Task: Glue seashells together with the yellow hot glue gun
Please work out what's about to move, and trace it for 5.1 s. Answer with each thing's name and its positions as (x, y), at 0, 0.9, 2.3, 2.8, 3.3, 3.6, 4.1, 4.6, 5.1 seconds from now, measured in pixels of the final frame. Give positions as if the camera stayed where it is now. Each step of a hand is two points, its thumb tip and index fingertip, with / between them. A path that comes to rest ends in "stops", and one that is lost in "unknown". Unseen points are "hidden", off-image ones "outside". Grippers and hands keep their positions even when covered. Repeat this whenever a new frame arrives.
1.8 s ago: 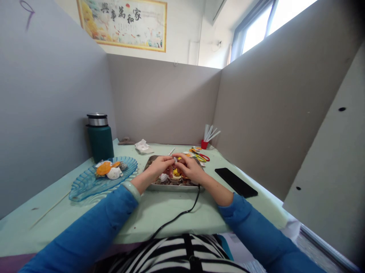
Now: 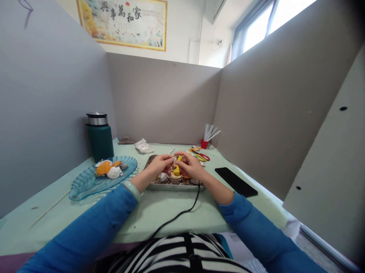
left hand: (177, 159)/(175, 164) (177, 159)/(179, 157) (176, 160)/(176, 161) (177, 160)/(178, 162) (177, 160)/(178, 164) (178, 160)/(178, 164) (178, 160)/(178, 166) (178, 159)/(177, 161) (175, 155)/(176, 159)

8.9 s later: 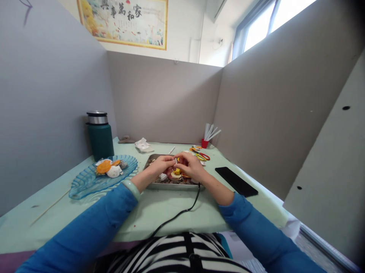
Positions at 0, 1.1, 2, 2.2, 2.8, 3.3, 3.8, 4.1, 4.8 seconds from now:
yellow hot glue gun: (178, 171) (178, 171) (178, 171) (178, 171) (181, 164) (190, 144) (191, 148) (189, 153) (187, 153)
small grey-purple seashell piece: (175, 161) (176, 159) (175, 157) (171, 155) (170, 155) (170, 154) (170, 153) (169, 152) (167, 151)
left hand: (180, 162)/(176, 167) (179, 160)/(177, 167) (176, 157)/(177, 159) (174, 155)/(174, 157) (173, 154)/(174, 157) (172, 154)/(174, 155) (171, 153)/(172, 154) (169, 152)/(170, 154) (168, 150)/(169, 152)
right hand: (175, 165)/(175, 159) (175, 164)/(176, 158) (177, 164)/(179, 158) (182, 173)/(183, 165) (184, 169)/(188, 166) (192, 145)/(188, 149) (188, 155)/(184, 158) (186, 160)/(182, 163) (185, 161)/(182, 164)

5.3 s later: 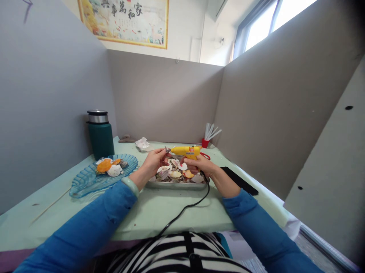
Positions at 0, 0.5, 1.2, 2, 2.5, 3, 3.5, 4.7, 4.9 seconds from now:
yellow hot glue gun: (188, 152) (188, 151) (188, 151) (187, 152) (189, 148) (180, 165) (181, 170) stops
small grey-purple seashell piece: (168, 150) (168, 151) (168, 151) (167, 151) (166, 151) (169, 152) (175, 157) (176, 160) (177, 161)
left hand: (167, 150)/(169, 151) (169, 151)/(170, 153) (170, 151)/(170, 153) (168, 150)/(169, 152) (168, 151)/(169, 153) (171, 152)/(172, 155) (178, 159)/(178, 162) (179, 160)/(175, 168) (179, 160)/(174, 169)
right hand: (185, 161)/(183, 164) (185, 159)/(182, 163) (185, 159)/(183, 163) (184, 161)/(183, 164) (185, 156)/(184, 161) (182, 172)/(183, 167) (182, 155)/(179, 151) (179, 160)/(181, 163) (179, 161)/(181, 164)

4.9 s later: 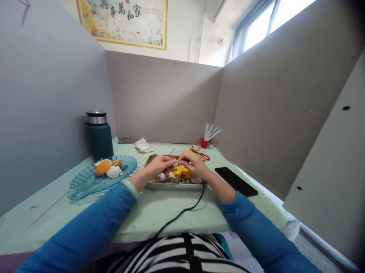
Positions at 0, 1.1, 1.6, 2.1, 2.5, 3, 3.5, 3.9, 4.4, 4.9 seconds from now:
yellow hot glue gun: (181, 171) (181, 171) (181, 171) (181, 171) (181, 171) (181, 171) (181, 171) (181, 171) (183, 161) (185, 156)
small grey-purple seashell piece: (176, 162) (175, 158) (176, 159) (175, 158) (176, 160) (177, 161) (176, 161) (170, 155) stops
left hand: (179, 161)/(174, 169) (177, 158)/(177, 158) (178, 159)/(179, 158) (178, 159)/(177, 163) (179, 162)/(178, 165) (178, 161)/(178, 166) (178, 162)/(178, 166) (173, 156)/(171, 156) (168, 153)/(169, 154) (169, 152)/(171, 153)
right hand: (179, 161)/(181, 164) (177, 164)/(180, 159) (178, 162)/(180, 163) (177, 163)/(175, 155) (177, 164)/(175, 158) (178, 165)/(175, 158) (177, 165)/(175, 158) (179, 170)/(182, 163) (183, 164)/(187, 166) unknown

